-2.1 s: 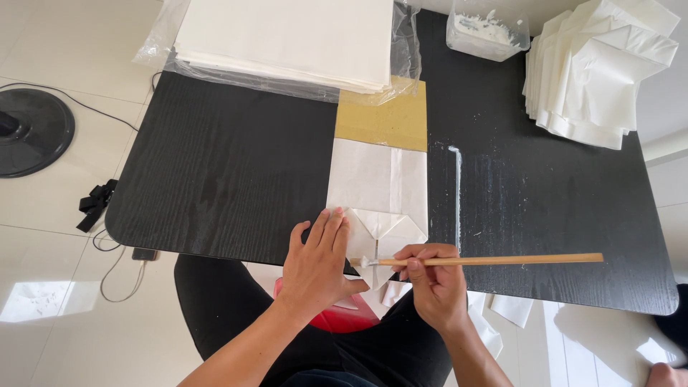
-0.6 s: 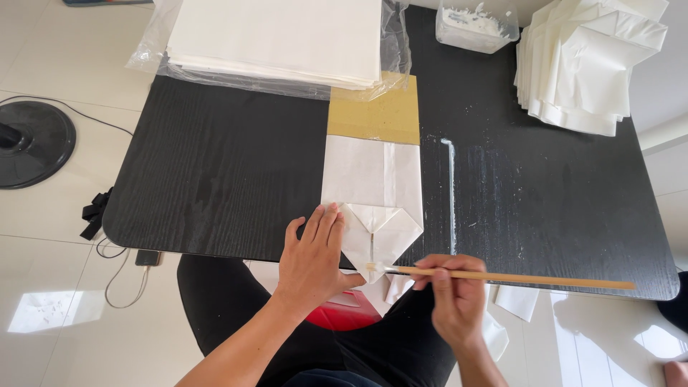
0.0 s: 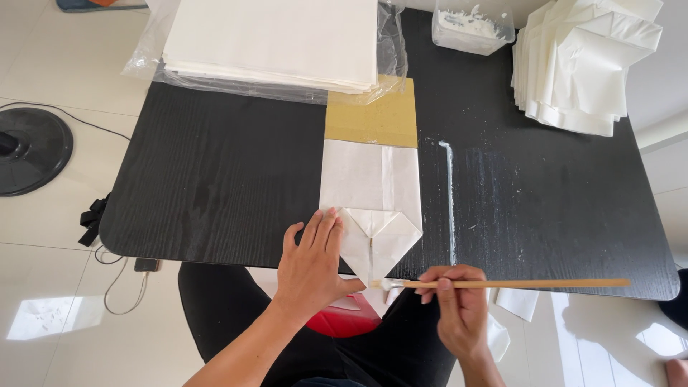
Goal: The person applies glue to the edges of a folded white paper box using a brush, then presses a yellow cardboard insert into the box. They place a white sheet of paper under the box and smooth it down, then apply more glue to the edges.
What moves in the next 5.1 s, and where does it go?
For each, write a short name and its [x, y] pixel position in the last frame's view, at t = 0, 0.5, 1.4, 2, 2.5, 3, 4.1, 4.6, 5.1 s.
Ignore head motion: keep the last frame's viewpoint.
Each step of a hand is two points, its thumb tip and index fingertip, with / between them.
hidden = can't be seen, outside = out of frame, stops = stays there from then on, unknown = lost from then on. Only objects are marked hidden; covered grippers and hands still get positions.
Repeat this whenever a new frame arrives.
wooden glue brush: [503, 284] [597, 137] [513, 46] stops
folded white paper bag: [372, 204] [374, 200] [376, 195] [373, 202] [368, 210] [366, 221] [375, 243] [377, 274] [377, 301]
yellow cardboard insert: [371, 120] [371, 120] [371, 120] [371, 120] [371, 120] [371, 120] [383, 152] [383, 203] [380, 221]
left hand: [367, 280]/[339, 221] [368, 272]/[341, 222] [373, 242]/[349, 210] [373, 244]/[366, 238] [364, 260]/[362, 252] [368, 282]/[359, 271] [359, 311]/[356, 268] [358, 321]/[348, 264] [371, 317]/[322, 268]
right hand: [445, 281]/[447, 279] [530, 115]/[526, 109] [484, 57]/[528, 45] [561, 262]/[526, 261] unknown

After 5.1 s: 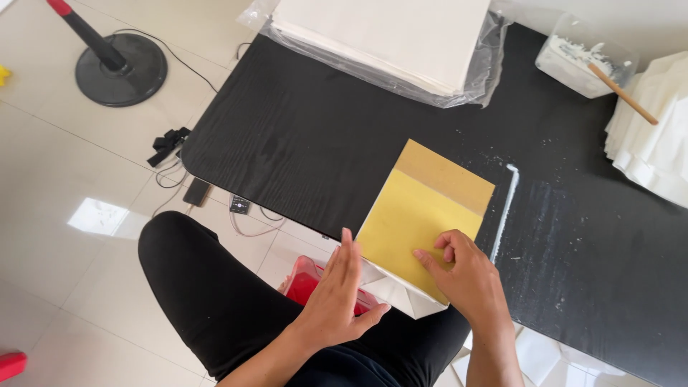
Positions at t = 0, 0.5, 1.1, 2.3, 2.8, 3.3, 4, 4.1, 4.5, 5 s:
folded white paper bag: [400, 295] [399, 296] [396, 291] [400, 289] [400, 287] [400, 286] [403, 291] [402, 291] [375, 292] [367, 286]
yellow cardboard insert: [423, 224] [426, 227] [428, 227] [427, 228] [427, 227] [426, 225] [422, 229] [422, 229] [430, 245] [446, 261]
left hand: [389, 308]/[359, 246] [383, 303]/[367, 264] [375, 298]/[366, 265] [377, 300]/[368, 264] [377, 301]/[367, 263] [376, 299]/[368, 261] [385, 305]/[378, 301] [388, 308]/[383, 299] [369, 295]/[371, 295] [373, 290]/[381, 288]
right hand: [419, 253]/[438, 258] [412, 237]/[443, 256] [409, 233]/[442, 253] [414, 232]/[443, 253] [414, 232]/[444, 253] [415, 233]/[440, 252] [429, 180]/[462, 153] [430, 180]/[461, 155] [478, 188]/[502, 211] [518, 219]/[532, 246]

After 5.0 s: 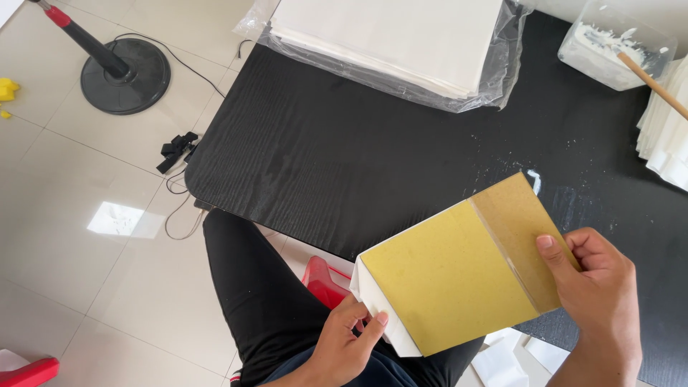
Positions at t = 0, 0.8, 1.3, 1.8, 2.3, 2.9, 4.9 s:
folded white paper bag: [382, 307] [376, 309] [378, 310] [378, 310] [379, 309] [383, 301] outside
yellow cardboard insert: [462, 269] [459, 270] [462, 271] [464, 271] [465, 269] [488, 261] [460, 200]
left hand: [387, 314]/[396, 308] [380, 317]/[386, 308] [381, 321]/[381, 319] [380, 321]/[384, 318] [380, 323]/[375, 324] [352, 318]/[333, 336] [297, 241]/[306, 245]
right hand: [543, 236]/[558, 264] [538, 238]/[550, 265] [541, 237]/[553, 264] [542, 237]/[554, 263] [544, 233]/[556, 258] [585, 229]/[595, 250] outside

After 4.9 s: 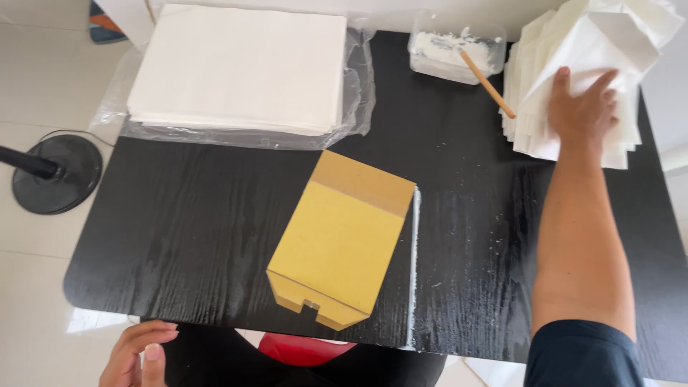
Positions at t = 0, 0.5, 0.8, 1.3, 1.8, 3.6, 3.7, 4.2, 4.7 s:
folded white paper bag: [609, 67] [581, 121] [570, 141] [530, 136] [526, 134] [575, 98] [588, 106] [592, 165] [592, 165]
white paper sheet: [242, 67] [242, 67] [242, 67] [242, 67] [242, 67] [242, 67] [242, 67] [242, 67] [234, 89]
left hand: [152, 341]/[175, 336] outside/[121, 384] outside outside outside [198, 363]/[218, 369] [210, 359]/[228, 367] [242, 289]/[241, 294] [249, 122]/[245, 94]

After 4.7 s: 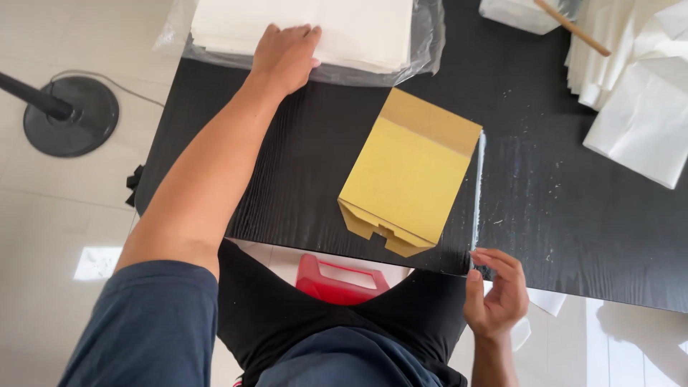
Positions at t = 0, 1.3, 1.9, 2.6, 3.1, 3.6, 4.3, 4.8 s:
yellow cardboard insert: [409, 172] [409, 172] [411, 177] [414, 211] [417, 187] [414, 183] [413, 173] [406, 165]
white paper sheet: [304, 24] [239, 189] [249, 216] [253, 172] [256, 184] [232, 200] [331, 192] [340, 191]
left hand: [317, 60]/[316, 30] [224, 241]/[228, 235] [271, 261]/[276, 251] [263, 233]/[270, 229] [291, 273]/[275, 221] [258, 242]/[246, 215] [314, 223]/[310, 190] [334, 227]/[325, 194]
right hand: [477, 269]/[480, 259] [425, 234]/[428, 211] [416, 240]/[394, 217] [504, 143]/[495, 144] [425, 193]/[444, 155] [416, 276]/[411, 265] [446, 246]/[444, 244] [418, 246]/[418, 244]

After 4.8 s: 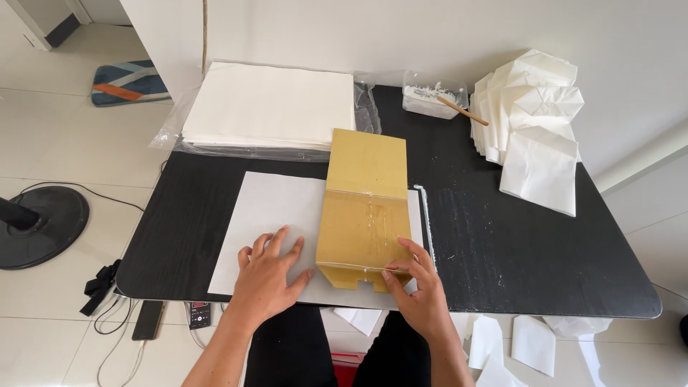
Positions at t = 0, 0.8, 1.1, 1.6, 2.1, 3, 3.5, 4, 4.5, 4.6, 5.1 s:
yellow cardboard insert: [365, 207] [364, 199] [365, 200] [360, 193] [358, 190] stops
left hand: [312, 272]/[301, 246] [319, 270]/[307, 238] [319, 271]/[307, 238] [320, 270]/[302, 234] [320, 270]/[303, 234] [320, 271]/[303, 233] [321, 272]/[302, 234] [321, 271]/[301, 233] [323, 285]/[294, 235] [323, 285]/[292, 234] [315, 305]/[286, 230]
right hand: [386, 275]/[386, 273] [387, 264]/[389, 261] [387, 266]/[389, 264] [383, 259]/[384, 260] [379, 255]/[384, 259] [380, 258]/[380, 257] [374, 255]/[376, 258] [377, 257]/[377, 228] [376, 257]/[376, 231] [374, 257]/[373, 244] [360, 267]/[377, 227]

